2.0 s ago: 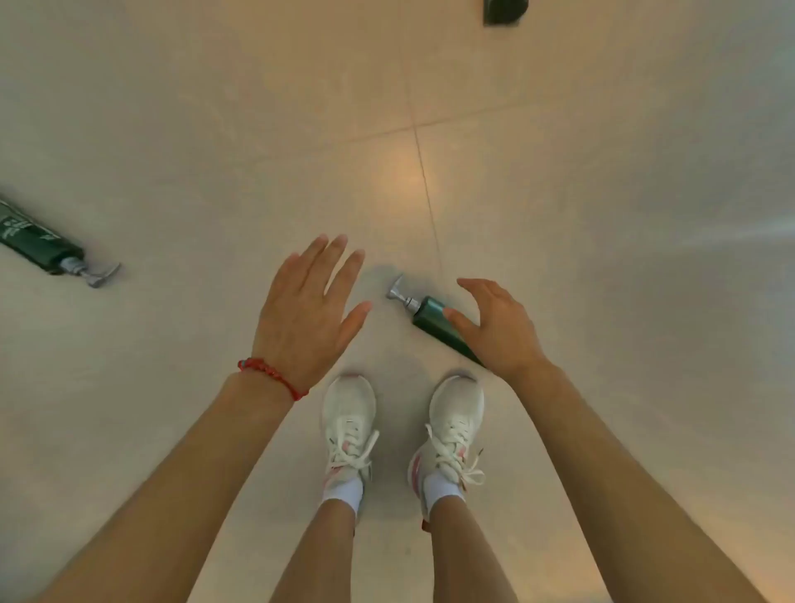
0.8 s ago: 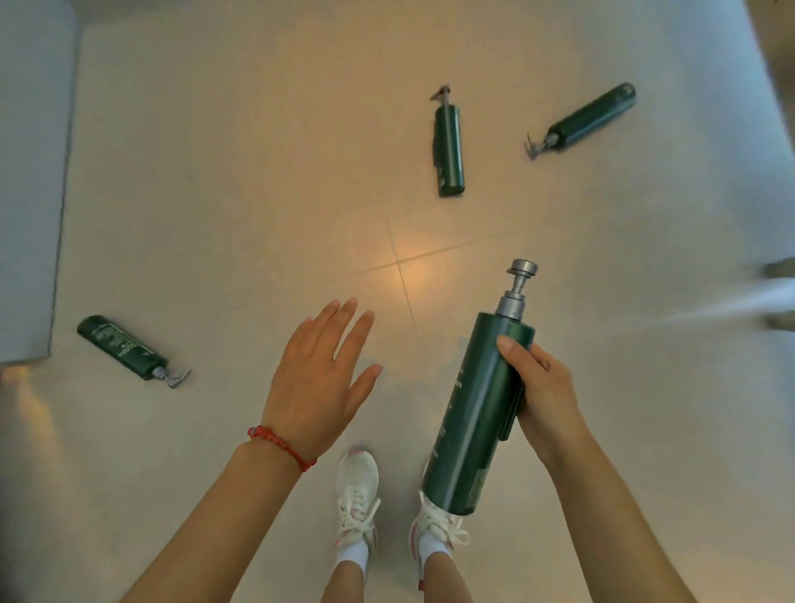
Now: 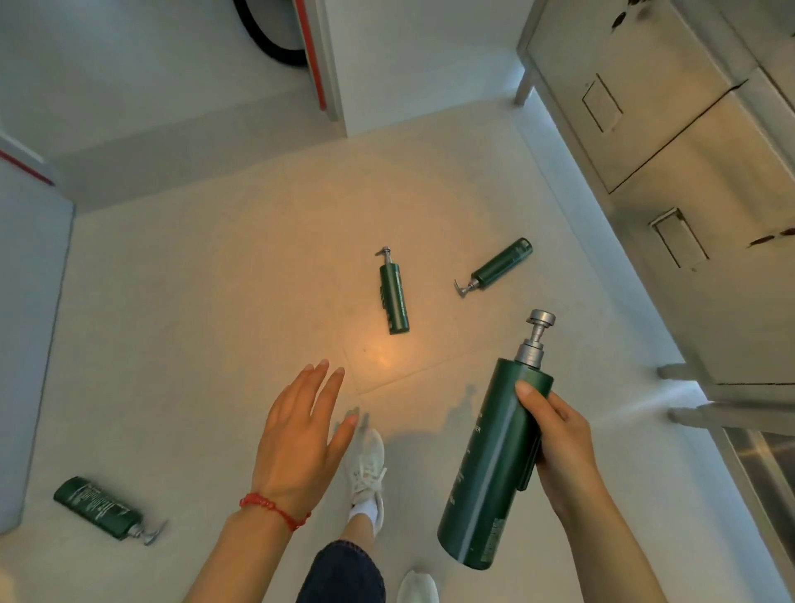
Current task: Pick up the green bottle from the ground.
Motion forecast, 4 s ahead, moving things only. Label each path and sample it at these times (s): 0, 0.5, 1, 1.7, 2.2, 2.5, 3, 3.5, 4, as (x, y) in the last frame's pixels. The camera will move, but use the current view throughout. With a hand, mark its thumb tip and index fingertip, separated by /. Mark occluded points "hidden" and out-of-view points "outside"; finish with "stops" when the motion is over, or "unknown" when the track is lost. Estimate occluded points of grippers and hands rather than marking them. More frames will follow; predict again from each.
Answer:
green pump bottle: (496, 458) (482, 275) (457, 237) (451, 275) (459, 241) (489, 172) outside outside outside
green pump bottle: (394, 296) (394, 296) (394, 296) (396, 301) (387, 274) (390, 211) (440, 94) outside outside
left hand: (358, 401)/(339, 378) (369, 252)/(355, 239) (385, 225)/(371, 221) (403, 276)/(397, 279) (389, 240)/(389, 238) (402, 160)/(396, 163) outside outside outside
right hand: (514, 391)/(503, 382) (490, 223)/(484, 239) (452, 206)/(452, 212) (451, 253)/(449, 258) (456, 208)/(456, 215) (482, 135)/(482, 136) outside outside outside

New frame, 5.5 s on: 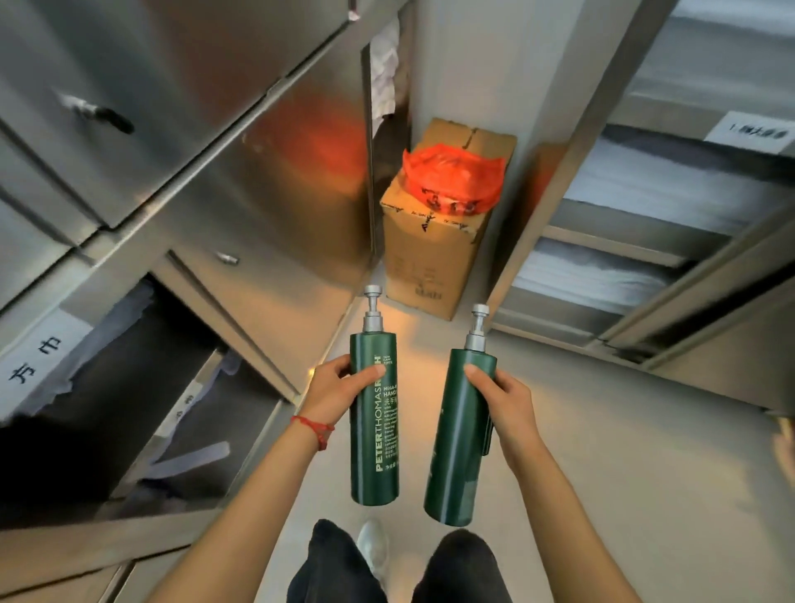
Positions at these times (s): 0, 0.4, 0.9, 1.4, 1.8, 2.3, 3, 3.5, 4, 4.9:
green pump bottle: (461, 431) (482, 318) (484, 212) (484, 144) (487, 119) (480, 130) (478, 142) (476, 146) stops
green pump bottle: (374, 414) (406, 296) (423, 201) (438, 132) (447, 111) (449, 122) (455, 142) stops
left hand: (381, 368)/(378, 364) (418, 255)/(413, 250) (432, 161)/(430, 156) (449, 104)/(448, 93) (456, 97)/(454, 76) (459, 112)/(452, 102) (456, 138)/(454, 124) (458, 133)/(452, 122) (458, 127)/(450, 117) (435, 127)/(428, 116)
right hand: (463, 367)/(462, 370) (489, 255)/(488, 260) (490, 152)/(490, 157) (492, 95)/(495, 94) (484, 86)/(497, 73) (474, 112)/(489, 100) (465, 128)/(481, 120) (464, 134)/(480, 122) (467, 128)/(482, 121) (471, 124)/(480, 118)

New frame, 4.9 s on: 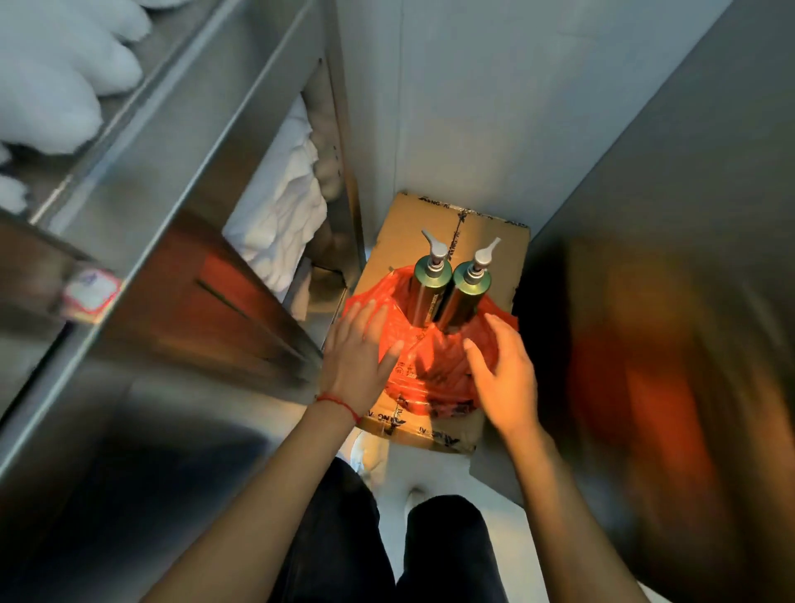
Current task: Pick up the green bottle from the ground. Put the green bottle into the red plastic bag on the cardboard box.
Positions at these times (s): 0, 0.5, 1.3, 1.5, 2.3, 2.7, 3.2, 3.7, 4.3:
left hand: (396, 339)/(381, 302) (338, 483)/(307, 441) outside outside unknown
right hand: (468, 341)/(485, 313) (436, 452)/(443, 400) outside outside unknown

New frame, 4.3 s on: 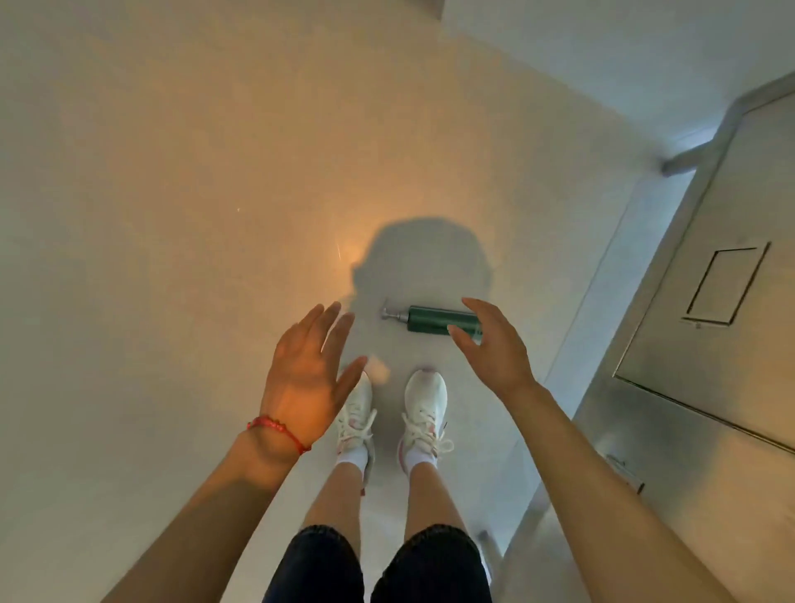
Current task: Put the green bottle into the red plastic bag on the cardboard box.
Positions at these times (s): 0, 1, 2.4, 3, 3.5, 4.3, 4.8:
green pump bottle: (441, 321) (411, 336) outside outside outside outside outside
left hand: (371, 346)/(347, 321) (346, 345)/(333, 328) outside outside outside outside outside
right hand: (450, 325)/(462, 297) (392, 305)/(399, 301) unknown

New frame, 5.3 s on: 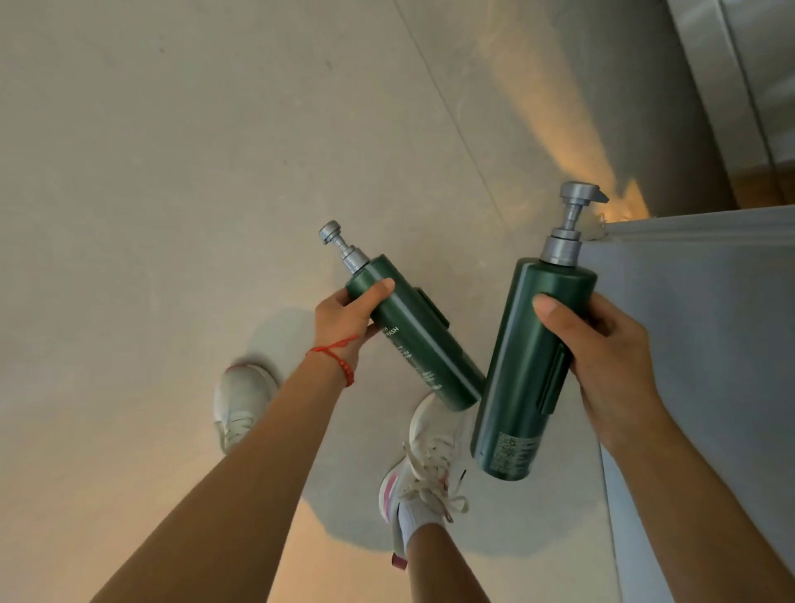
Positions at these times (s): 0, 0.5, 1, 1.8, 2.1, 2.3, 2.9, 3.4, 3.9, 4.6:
green pump bottle: (414, 332) outside hidden hidden hidden hidden hidden hidden hidden hidden

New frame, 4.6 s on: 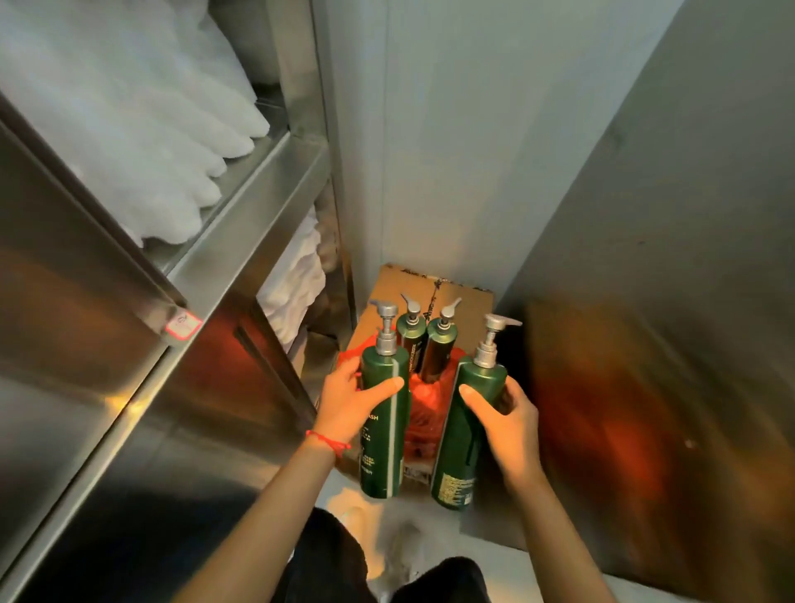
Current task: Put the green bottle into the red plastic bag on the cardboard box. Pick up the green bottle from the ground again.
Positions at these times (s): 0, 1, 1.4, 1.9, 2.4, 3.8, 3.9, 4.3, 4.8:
green pump bottle: (467, 426) (440, 365) (441, 365) (436, 367) (432, 366) (436, 360) stops
green pump bottle: (384, 416) (407, 348) (412, 349) (408, 357) (404, 355) (408, 349) stops
red plastic bag: (425, 404) (425, 404) (425, 404) (425, 404) (425, 404) (411, 375) (416, 366) (423, 344) (424, 345)
left hand: (399, 384)/(391, 357) (415, 384)/(406, 351) (419, 387)/(413, 353) (414, 397)/(407, 361) (411, 393)/(402, 357) (356, 332)/(357, 332) (367, 316)/(371, 314) (382, 285)/(392, 277) (395, 282)/(398, 282)
right hand: (458, 391)/(472, 371) (426, 392)/(453, 365) (426, 393)/(454, 367) (421, 397)/(444, 371) (425, 398)/(449, 368) (485, 361)/(483, 359) (490, 346)/(487, 345) (499, 300)/(495, 297) (472, 303)/(475, 296)

